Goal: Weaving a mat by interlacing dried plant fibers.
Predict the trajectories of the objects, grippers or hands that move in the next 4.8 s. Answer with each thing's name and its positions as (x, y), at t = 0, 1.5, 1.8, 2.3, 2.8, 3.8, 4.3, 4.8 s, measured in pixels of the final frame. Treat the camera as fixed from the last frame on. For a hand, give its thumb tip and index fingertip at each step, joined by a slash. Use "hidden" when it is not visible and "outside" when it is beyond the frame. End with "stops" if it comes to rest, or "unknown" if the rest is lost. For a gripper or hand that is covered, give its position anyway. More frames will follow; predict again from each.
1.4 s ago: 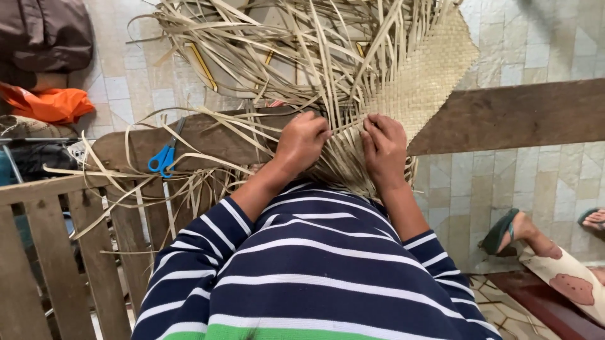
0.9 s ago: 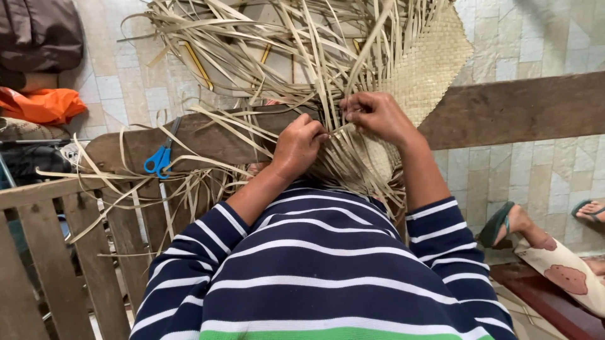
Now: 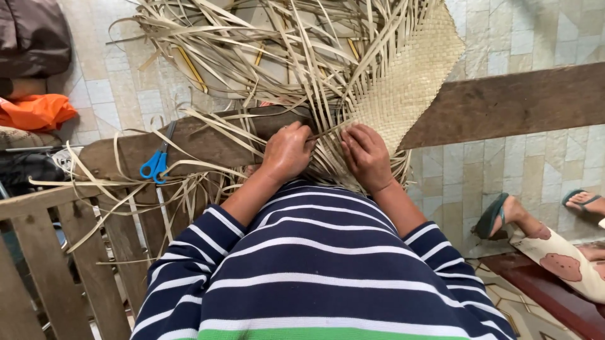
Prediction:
left hand: (312, 145)/(306, 143) (314, 148)/(309, 142) (323, 146)/(312, 140) (323, 145)/(318, 144) (328, 153)/(323, 151) (330, 156)/(327, 157) (332, 156)/(328, 159) (334, 160)/(332, 161)
right hand: (342, 141)/(341, 131) (344, 141)/(343, 132) (345, 141)/(343, 133) (371, 129)/(367, 124) (360, 145)/(357, 156) (342, 157)/(340, 161) (375, 136)/(371, 143) (362, 157)/(363, 157)

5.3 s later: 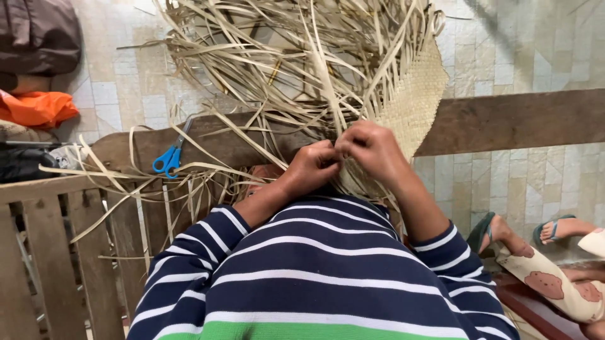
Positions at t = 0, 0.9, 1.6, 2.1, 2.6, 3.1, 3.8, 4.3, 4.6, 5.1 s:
partly woven fiber mat with loose strands: (399, 109) (398, 115) (395, 108) (383, 131) (397, 108) (396, 109) (406, 87) (396, 108) (399, 106) (397, 102)
left hand: (340, 168)/(342, 164) (340, 162)/(343, 159) (338, 150)/(339, 149) (346, 157)/(340, 157) (342, 151)/(335, 159) (343, 152)/(337, 151) (344, 152)/(339, 161) (346, 149)/(347, 146) (343, 152)/(344, 146) (342, 156)/(340, 152)
right hand: (341, 148)/(343, 147) (346, 181)/(352, 174) (352, 167)/(353, 164) (370, 98)/(369, 93) (358, 168)/(359, 169) (349, 168)/(361, 166) (357, 117)/(365, 111) (353, 175)/(355, 167) (360, 159)/(370, 153) (345, 131)/(348, 139)

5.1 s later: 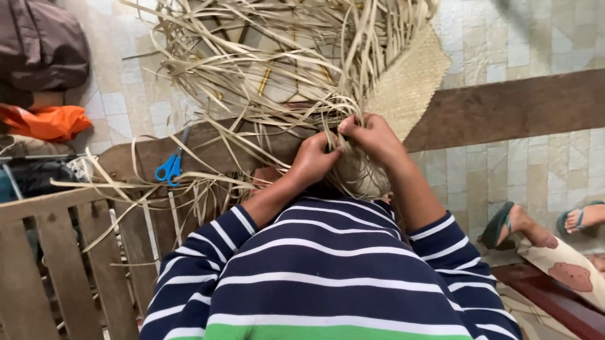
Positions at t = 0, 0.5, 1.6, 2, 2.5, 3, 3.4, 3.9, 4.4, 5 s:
partly woven fiber mat with loose strands: (395, 94) (397, 92) (403, 96) (401, 87) (401, 89) (405, 89) (408, 97) (407, 96) (403, 84) (403, 88)
left hand: (342, 152)/(340, 149) (344, 149)/(340, 146) (349, 148)/(348, 144) (352, 145)/(350, 142) (352, 146)/(347, 141) (352, 144)/(350, 139) (350, 139)/(350, 135) (352, 140)/(352, 136) (351, 139)/(348, 136) (351, 136)/(349, 132)
right hand: (343, 127)/(346, 135) (341, 134)/(343, 130) (356, 133)/(361, 139) (368, 131)/(369, 124) (367, 131)/(366, 134) (348, 132)/(351, 127) (357, 160)/(362, 151) (365, 150)/(369, 152) (396, 104)/(382, 101) (348, 124)/(356, 128)

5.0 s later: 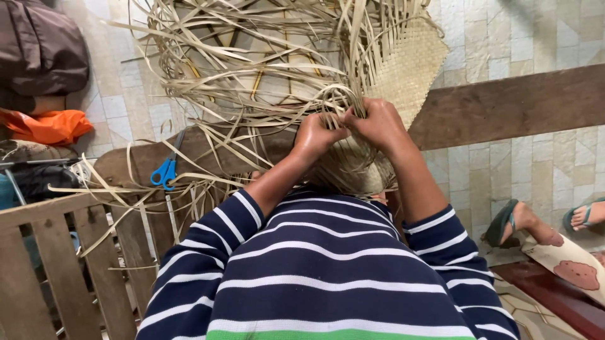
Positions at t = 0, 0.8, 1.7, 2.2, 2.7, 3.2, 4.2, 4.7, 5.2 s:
partly woven fiber mat with loose strands: (397, 83) (403, 86) (411, 85) (399, 90) (395, 102) (397, 102) (396, 102) (402, 90) (406, 83)
left hand: (347, 134)/(344, 129) (349, 136)/(341, 134) (354, 123)/(344, 125) (351, 116)/(352, 109) (305, 34)/(301, 31) (302, 114)/(305, 112) (276, 173)/(275, 176) (326, 151)/(321, 148) (361, 160)/(363, 155)
right hand: (342, 121)/(351, 125) (344, 117)/(352, 123) (381, 146)/(389, 143) (417, 129)/(414, 116) (405, 186)/(406, 191) (439, 176)/(443, 174) (351, 150)/(349, 138) (361, 127)/(360, 125) (354, 126)/(359, 124)

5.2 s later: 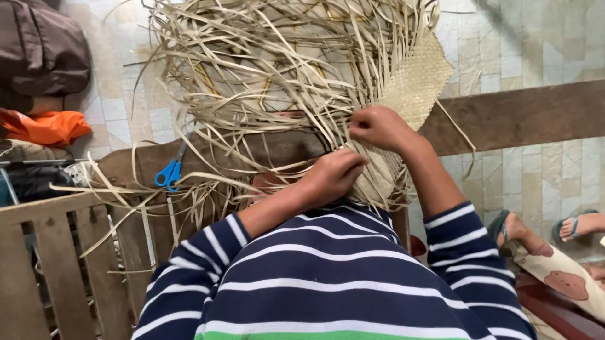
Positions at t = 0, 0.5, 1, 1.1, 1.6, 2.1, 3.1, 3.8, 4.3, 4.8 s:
partly woven fiber mat with loose strands: (402, 94) (406, 94) (399, 98) (396, 98) (396, 100) (392, 100) (413, 132) (405, 110) (395, 121) (396, 127)
left hand: (360, 167)/(362, 162) (328, 101)/(333, 61) (289, 107)/(303, 99) (338, 125)/(345, 119) (292, 128)/(294, 131) (170, 143)/(175, 113) (219, 97)/(266, 88) (306, 19)/(295, 14) (318, 148)/(294, 107) (304, 178)/(309, 145)
right hand: (352, 135)/(357, 133) (358, 134)/(360, 130) (353, 140)/(352, 134) (352, 141)/(351, 135) (350, 142)/(350, 138) (363, 137)/(368, 129) (421, 174)/(436, 153) (408, 141)/(421, 130) (412, 169)/(403, 174) (382, 201)/(379, 191)

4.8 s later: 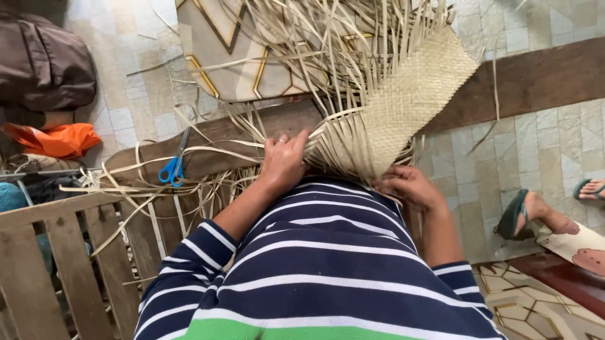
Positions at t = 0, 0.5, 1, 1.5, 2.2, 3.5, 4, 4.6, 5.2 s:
partly woven fiber mat with loose strands: (395, 106) (396, 105) (402, 95) stops
left hand: (306, 164)/(308, 130) (315, 157)/(300, 118) (341, 131)/(333, 131) (318, 137)/(311, 135) (382, 77)/(373, 79) (320, 129)/(314, 126) (320, 131)/(312, 128) (308, 133)/(304, 129) (311, 138)/(305, 135)
right hand: (387, 184)/(383, 174) (397, 168)/(396, 165) (360, 136)/(358, 122) (357, 144)/(354, 131) (359, 142)/(358, 129) (352, 140)/(347, 124) (344, 143)/(342, 129) stops

